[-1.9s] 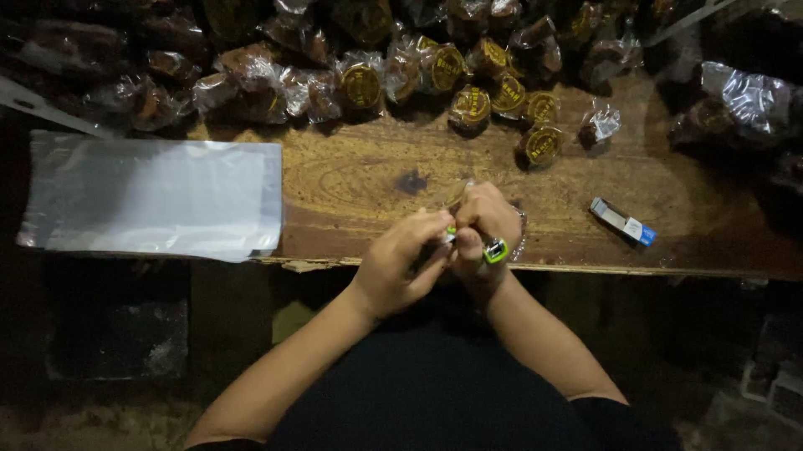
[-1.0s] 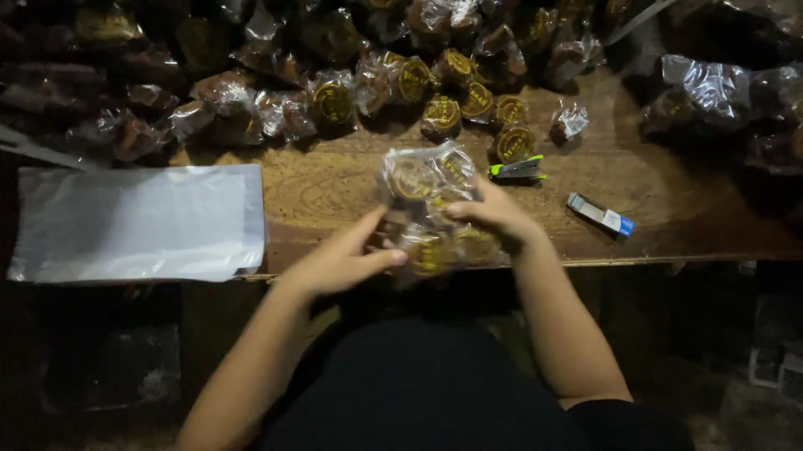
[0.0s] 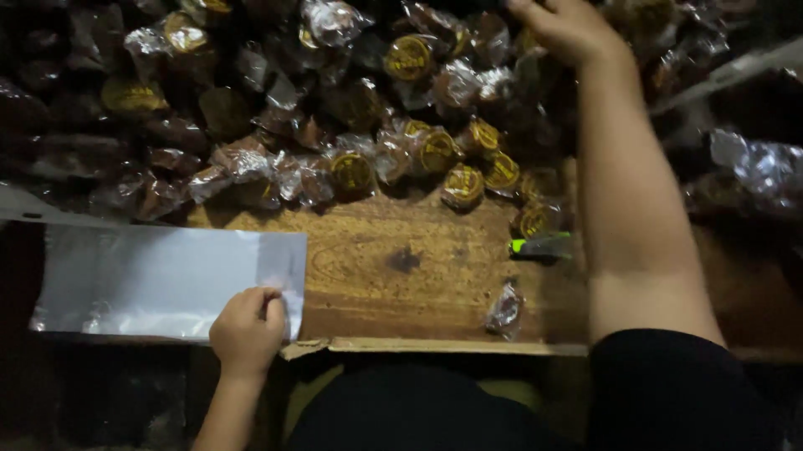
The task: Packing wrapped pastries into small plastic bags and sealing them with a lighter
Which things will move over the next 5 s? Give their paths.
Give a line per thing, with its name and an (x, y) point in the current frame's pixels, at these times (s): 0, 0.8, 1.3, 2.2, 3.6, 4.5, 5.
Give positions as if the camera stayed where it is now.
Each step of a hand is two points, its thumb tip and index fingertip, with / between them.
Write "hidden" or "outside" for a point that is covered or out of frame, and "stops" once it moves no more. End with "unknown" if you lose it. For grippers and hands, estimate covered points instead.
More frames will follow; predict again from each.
clear plastic bag: hidden hidden (173, 291) (351, 313) (371, 285) (357, 286) (343, 281)
wrapped round pastry: hidden (442, 261) (401, 285) (376, 326) hidden hidden hidden
wrapped round pastry: hidden (384, 243) (384, 243) hidden (430, 279) hidden hidden
left hand: (268, 302)/(277, 296) (275, 301)/(282, 292) (274, 296)/(274, 291) (336, 318)/(340, 264) (392, 323)/(387, 288) (396, 289)/(406, 267) (382, 276)/(385, 257)
right hand: outside/(532, 34) (435, 181)/(445, 133) (396, 297)/(398, 258) (369, 329)/(354, 313) (427, 290)/(420, 264) (408, 244)/(415, 221) (425, 183)/(435, 169)

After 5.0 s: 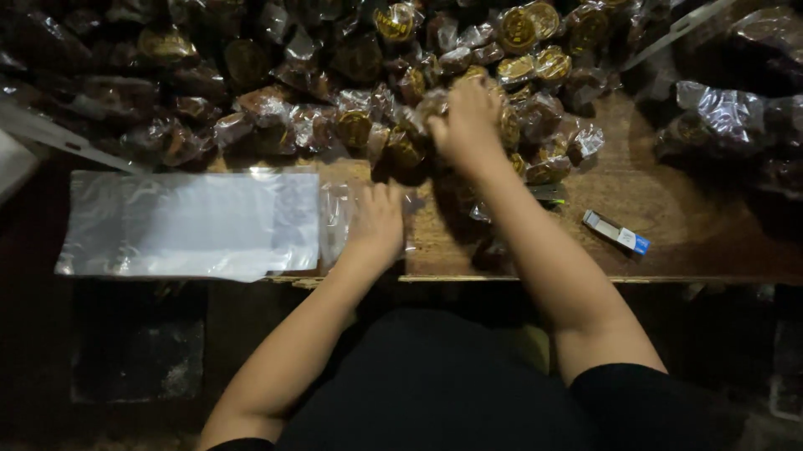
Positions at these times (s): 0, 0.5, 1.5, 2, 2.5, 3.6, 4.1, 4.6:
clear plastic bag: (358, 223) (364, 213) (371, 220) (413, 248) (418, 256) (425, 236) (419, 228) (414, 225)
wrapped round pastry: (435, 110) (438, 219) (411, 232) (398, 239) (405, 252) (409, 233) hidden hidden
left hand: (393, 217)/(395, 200) (396, 210)/(391, 196) (410, 262)/(425, 224) (449, 295)/(466, 278) (389, 202)/(378, 173) (407, 208)/(398, 171) (418, 215)/(409, 178) (407, 237)/(399, 176)
right hand: (432, 124)/(440, 112) (437, 248)/(432, 212) (400, 253)/(400, 220) (404, 241)/(400, 213) (410, 248)/(396, 209) (414, 243)/(415, 205) (402, 257)/(408, 238) (501, 211)/(513, 207)

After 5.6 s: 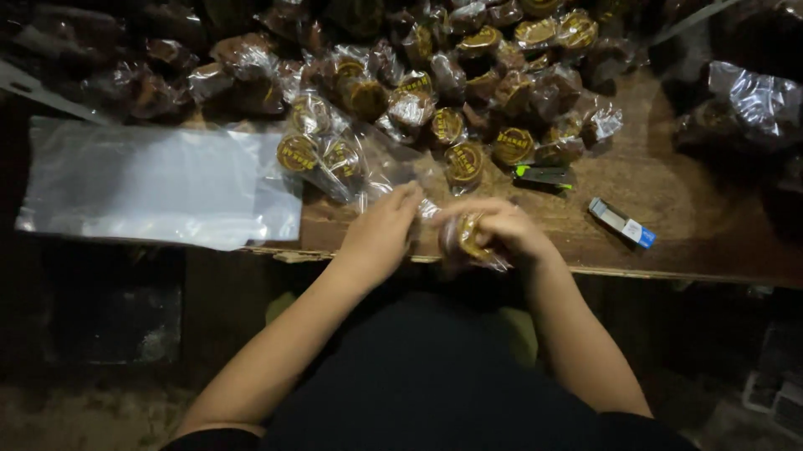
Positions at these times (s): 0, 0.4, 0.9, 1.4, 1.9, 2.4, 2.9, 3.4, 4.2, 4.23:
clear plastic bag: (358, 163) (347, 170) (363, 173) (360, 173) (368, 170) (375, 168) (365, 180) (354, 172) (365, 168) (366, 168)
wrapped round pastry: (469, 238) (369, 205) (375, 202) (381, 199) (392, 193) hidden hidden hidden hidden hidden
wrapped round pastry: (447, 125) (447, 125) (447, 125) (447, 125) (447, 125) (447, 125) (400, 115) hidden hidden hidden
left hand: (408, 233)/(421, 198) (410, 241)/(434, 199) (325, 184)/(343, 138) (331, 178)/(350, 139) (366, 185)/(356, 141) (387, 184)/(374, 143) (388, 188)/(380, 177) (417, 218)/(434, 190) (402, 210)/(421, 159) (404, 209)/(424, 160)
right hand: (474, 232)/(437, 213) (375, 217)/(376, 175) (376, 201)/(371, 181) (372, 203)/(367, 171) (375, 200)/(384, 175) (461, 130)/(466, 118) (411, 123)/(396, 77) (451, 164)/(451, 114) (406, 189)/(410, 168) (402, 192)/(407, 173)

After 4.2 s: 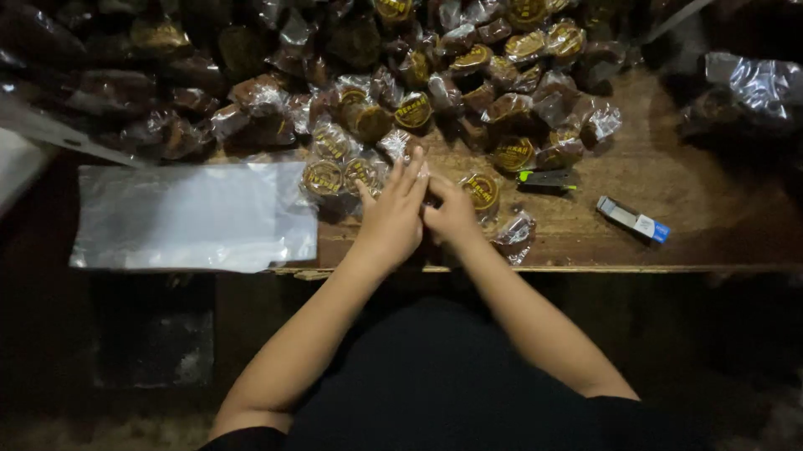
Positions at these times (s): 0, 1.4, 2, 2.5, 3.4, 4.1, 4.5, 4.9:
clear plastic bag: (374, 182) (368, 180) (365, 176) (362, 178) (362, 177) (369, 176) (389, 225) (423, 253)
left hand: (411, 218)/(427, 170) (404, 230)/(402, 162) (395, 237)/(385, 161) (383, 223)/(384, 162) (367, 207)/(378, 164) (407, 232)/(395, 183) (387, 240)/(419, 203) (394, 208)/(385, 174)
right hand: (411, 202)/(413, 183) (404, 198)/(403, 176) (402, 220)/(397, 187) (395, 239)/(385, 216) (380, 235)/(379, 204) (434, 228)/(427, 214) (446, 232)/(448, 184) (451, 243)/(438, 246)

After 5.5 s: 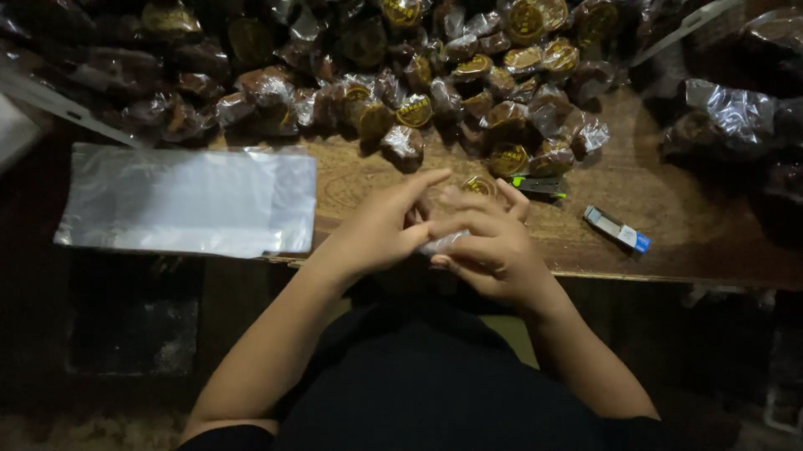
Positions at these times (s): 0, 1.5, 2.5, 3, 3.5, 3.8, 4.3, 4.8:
green and black stapler: (540, 188) (530, 177) (463, 204) (443, 218) (458, 212) stops
clear plastic bag: (439, 236) (415, 216) (438, 221) (372, 179) hidden hidden hidden hidden
clear plastic bag: hidden hidden hidden hidden (186, 195) (189, 198) (247, 202) (320, 206)
wrapped round pastry: hidden hidden hidden hidden (373, 118) (373, 118) (368, 161) (363, 171)
left hand: (436, 225)/(450, 172) (413, 220)/(412, 207) (444, 241)/(437, 187) (379, 188)/(359, 173) (308, 216)/(284, 211) (284, 209)/(288, 204) (252, 213)/(249, 198) (310, 219)/(309, 184)
right hand: (432, 259)/(436, 254) (527, 162)/(532, 165) (459, 193)/(456, 208) (439, 214)/(454, 179) (758, 179)/(750, 148) (413, 139)/(413, 113) (380, 203)/(362, 180) (360, 187)/(353, 153)

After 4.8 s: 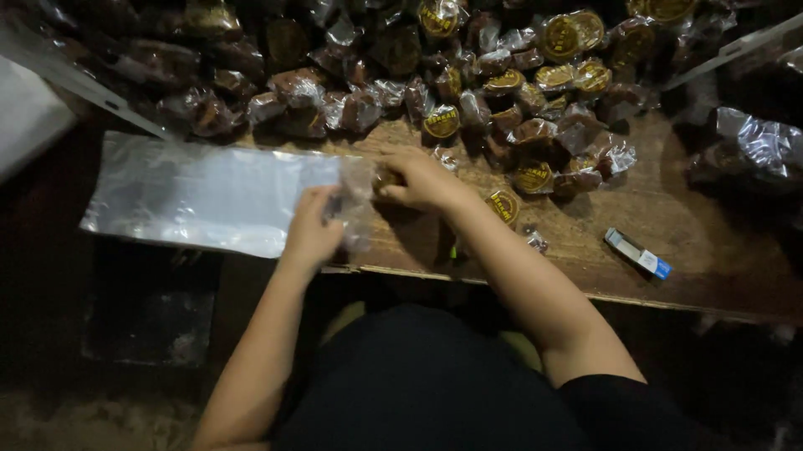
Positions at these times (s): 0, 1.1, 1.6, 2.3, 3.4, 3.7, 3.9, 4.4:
clear plastic bag: (341, 213) (374, 197) (370, 189) (365, 192) (357, 190) (361, 197) (365, 188) (365, 180)
wrapped round pastry: (501, 207) (501, 207) (507, 207) (482, 189) (448, 204) (438, 202) (431, 201) (410, 198)
wrapped round pastry: (386, 180) hidden hidden hidden (375, 229) (358, 221) (359, 220) (381, 212)
wrapped round pastry: (444, 160) (444, 160) (444, 160) (482, 182) hidden hidden hidden hidden
wrapped round pastry: (533, 178) (533, 178) (533, 178) (533, 178) (533, 178) (533, 178) (546, 159) (586, 101)
left hand: (330, 225)/(331, 191) (417, 262)/(434, 205) (416, 253)/(422, 220) (430, 234)/(433, 204) (438, 222)/(455, 181) (418, 211)/(430, 176) (416, 212)/(420, 167) (457, 249)/(480, 223)
right hand: (383, 197)/(378, 162) (425, 226)/(420, 212) (493, 212)/(515, 195) (470, 199)/(473, 166) (439, 216)/(444, 179) (436, 233)/(426, 221) (488, 205)/(494, 186) (561, 104)/(566, 108)

